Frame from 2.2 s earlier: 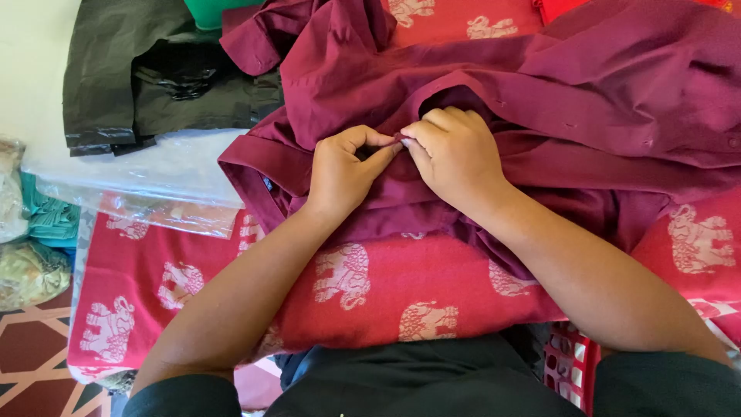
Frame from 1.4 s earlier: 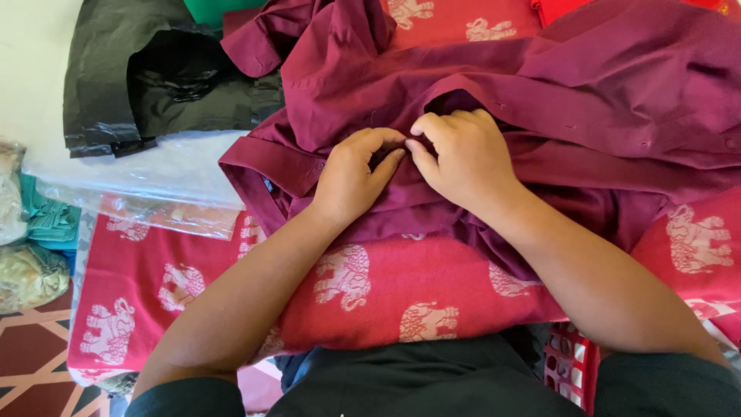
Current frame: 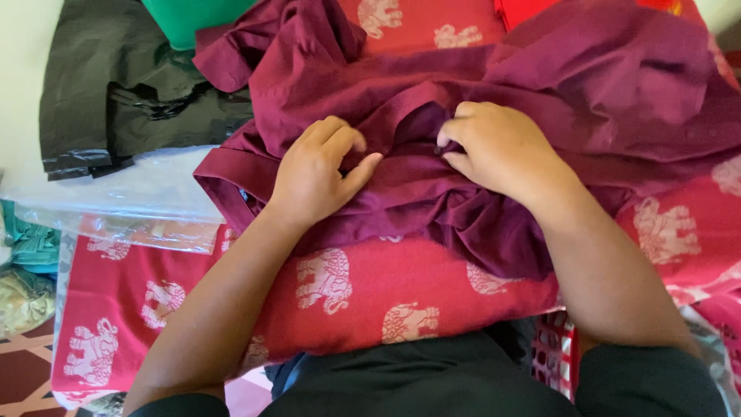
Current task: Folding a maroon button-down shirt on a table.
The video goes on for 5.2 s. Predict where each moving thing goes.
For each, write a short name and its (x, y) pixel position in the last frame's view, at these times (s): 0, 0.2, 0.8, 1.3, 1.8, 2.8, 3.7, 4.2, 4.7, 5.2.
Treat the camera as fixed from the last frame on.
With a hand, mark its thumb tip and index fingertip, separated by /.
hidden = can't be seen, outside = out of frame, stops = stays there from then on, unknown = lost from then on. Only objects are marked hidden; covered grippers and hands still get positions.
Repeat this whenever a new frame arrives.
maroon button-down shirt: (472, 104) (470, 100) (485, 109) (479, 109) (475, 104) (470, 107) (470, 105) (470, 106) (470, 108) (470, 124)
left hand: (373, 158)/(360, 151) (400, 157)/(388, 110) (421, 140)/(425, 124) (421, 123)/(424, 121) (419, 126)/(421, 128) (407, 119)/(416, 115) (418, 137)/(420, 125) (422, 134)/(416, 133) (421, 142)/(417, 130) (422, 143)/(420, 131)
right hand: (452, 161)/(454, 146) (446, 145)/(448, 137) (461, 156)/(458, 145) (462, 145)/(459, 129) (463, 149)/(452, 134) (430, 129)/(429, 118) (438, 138)/(438, 132) (443, 141)/(442, 131) (475, 133)/(471, 95) (521, 106)/(524, 91)

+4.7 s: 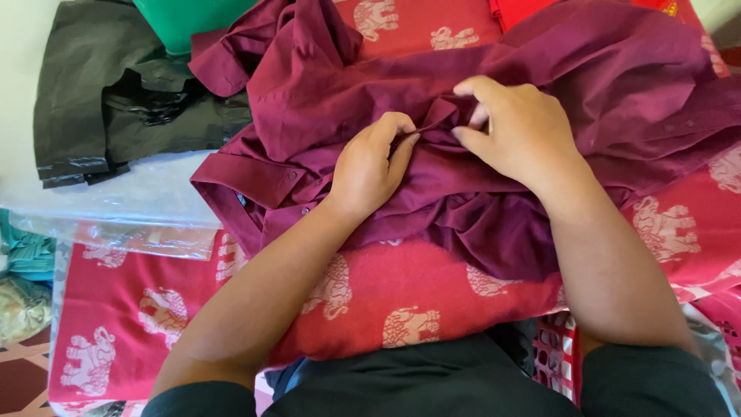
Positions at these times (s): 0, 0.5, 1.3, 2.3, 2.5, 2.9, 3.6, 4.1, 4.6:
maroon button-down shirt: (461, 107) (461, 122) (453, 132) (446, 138) (446, 136) (444, 132) (452, 132) (451, 134) (458, 131)
left hand: (412, 142)/(408, 129) (413, 143)/(411, 131) (412, 150)/(410, 141) (410, 150)/(410, 142) (410, 148)/(406, 141) (403, 142)/(398, 136) (414, 147)/(417, 129) (426, 157)/(433, 127) (465, 125)/(468, 111)
right hand: (466, 131)/(462, 93) (511, 104)/(514, 88) outside (687, 167)/(695, 116) (703, 143)/(703, 110) (693, 127)/(699, 101) outside (637, 154)/(616, 138) (513, 123)/(511, 123)

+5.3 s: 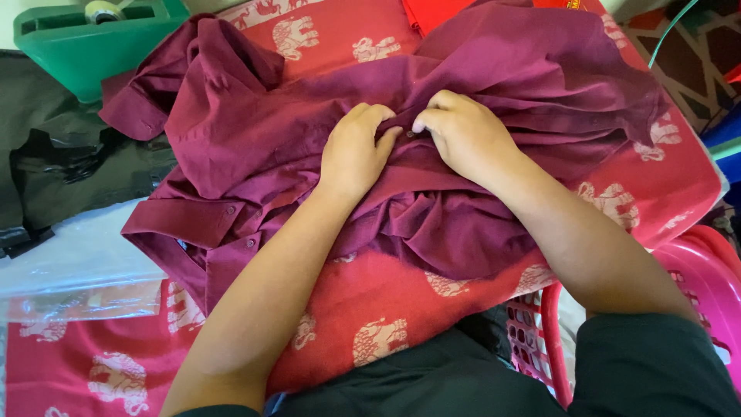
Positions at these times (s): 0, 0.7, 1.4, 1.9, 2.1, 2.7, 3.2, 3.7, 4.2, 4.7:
left hand: (394, 135)/(392, 121) (390, 131)/(392, 121) (401, 124)/(407, 115) (397, 123)/(405, 117) (405, 133)/(407, 117) (404, 129)/(403, 113) (403, 130)/(397, 125) (405, 132)/(403, 120) (418, 138)/(417, 128) (464, 115)/(458, 95)
right hand: (430, 127)/(427, 132) (430, 140)/(424, 129) (424, 130)/(420, 122) (421, 127)/(416, 120) (424, 128)/(417, 121) (421, 128)/(408, 104) (423, 132)/(418, 120) (430, 132)/(433, 117) (489, 135)/(486, 114) (491, 122)/(485, 116)

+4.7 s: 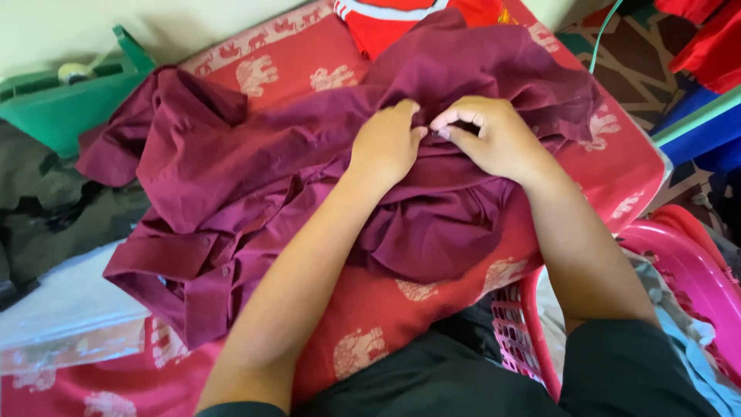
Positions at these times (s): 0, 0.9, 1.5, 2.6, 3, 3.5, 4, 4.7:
left hand: (422, 130)/(415, 112) (413, 121)/(417, 114) (427, 112)/(431, 105) (435, 128)/(434, 114) (426, 121)/(423, 112) (425, 123)/(424, 116) (424, 133)/(433, 113) (444, 142)/(441, 109)
right hand: (443, 134)/(437, 129) (440, 131)/(435, 121) (451, 121)/(446, 125) (454, 115)/(444, 105) (448, 126)/(443, 120) (449, 128)/(445, 121) (447, 127)/(447, 120) (510, 138)/(507, 92)

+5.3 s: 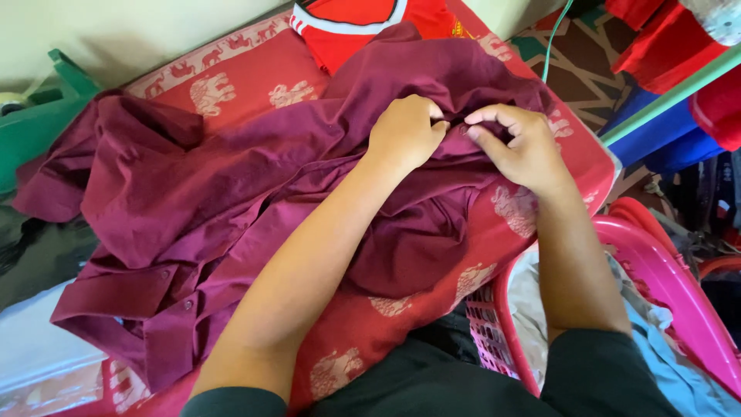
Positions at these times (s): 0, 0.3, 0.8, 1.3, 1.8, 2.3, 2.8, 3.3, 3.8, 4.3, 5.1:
left hand: (444, 126)/(439, 121) (436, 119)/(437, 116) (445, 126)/(447, 119) (452, 120)/(459, 117) (453, 126)/(461, 117) (455, 133)/(457, 117) (451, 130)/(452, 122) (443, 127)/(452, 119) (451, 133)/(445, 121) (433, 159)/(428, 135) (145, 357)/(134, 377)
right hand: (474, 132)/(469, 122) (470, 155)/(470, 134) (472, 145)/(473, 135) (469, 130)/(472, 124) (466, 131)/(466, 128) (468, 133)/(485, 88) (464, 132)/(465, 125) (468, 130)/(466, 124) (471, 124)/(468, 114) (483, 115)/(478, 106) (476, 127)/(478, 106)

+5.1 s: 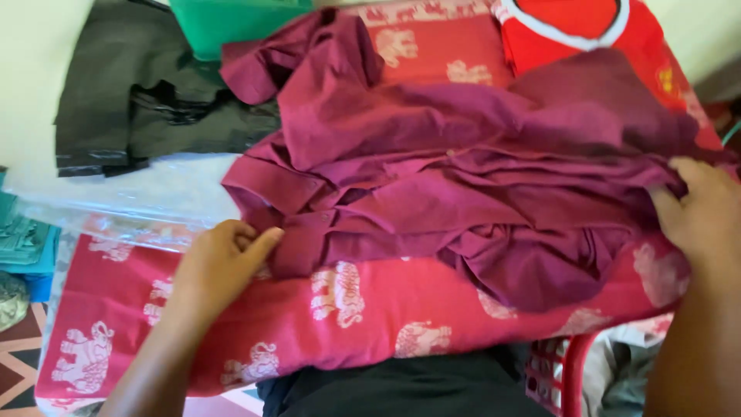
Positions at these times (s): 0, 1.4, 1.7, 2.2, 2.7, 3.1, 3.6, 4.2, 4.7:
maroon button-down shirt: (463, 162) (414, 186) (423, 92) (414, 79) (413, 68) (434, 51) (444, 52) (418, 106) (420, 109)
left hand: (274, 237)/(253, 249) (182, 135)/(146, 106) (229, 1)/outside (253, 88)/(240, 100) (307, 145)/(309, 146) outside outside (209, 107)/(218, 112) (219, 158)/(222, 164)

